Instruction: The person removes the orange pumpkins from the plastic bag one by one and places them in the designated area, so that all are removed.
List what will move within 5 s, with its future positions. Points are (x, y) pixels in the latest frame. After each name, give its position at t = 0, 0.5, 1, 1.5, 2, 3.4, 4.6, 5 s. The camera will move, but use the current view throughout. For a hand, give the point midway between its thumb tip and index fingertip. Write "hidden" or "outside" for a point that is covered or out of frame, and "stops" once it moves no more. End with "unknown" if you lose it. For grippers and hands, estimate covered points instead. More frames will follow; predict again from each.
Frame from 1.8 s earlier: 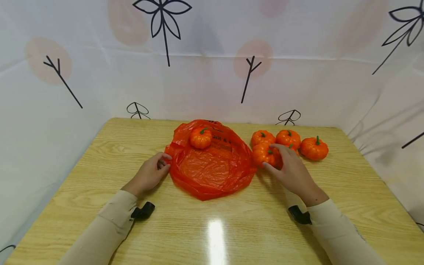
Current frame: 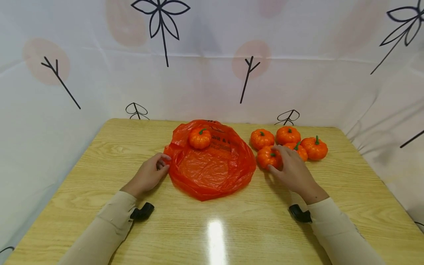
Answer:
right hand: (277, 158) (277, 157) (278, 156) (272, 154) (256, 157) (234, 154) (213, 152) (207, 148)

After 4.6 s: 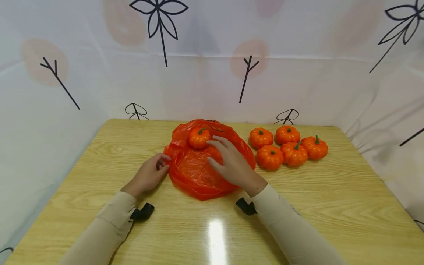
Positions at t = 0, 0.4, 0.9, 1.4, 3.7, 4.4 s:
small orange pumpkin: (199, 138) (199, 138) (199, 138) (198, 138) (197, 146) (196, 151)
right hand: (212, 151) (207, 147) (204, 141) (202, 140) (202, 148) (200, 155)

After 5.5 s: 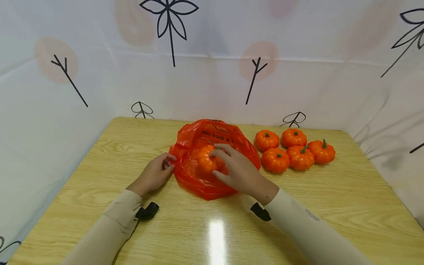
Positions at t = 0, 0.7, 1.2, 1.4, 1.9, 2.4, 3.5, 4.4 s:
small orange pumpkin: (210, 160) (222, 164) (231, 167) (236, 168) (246, 169) (254, 169) (270, 182) (276, 184)
right hand: (217, 166) (230, 171) (239, 174) (244, 175) (254, 176) (263, 174) (277, 186) (284, 189)

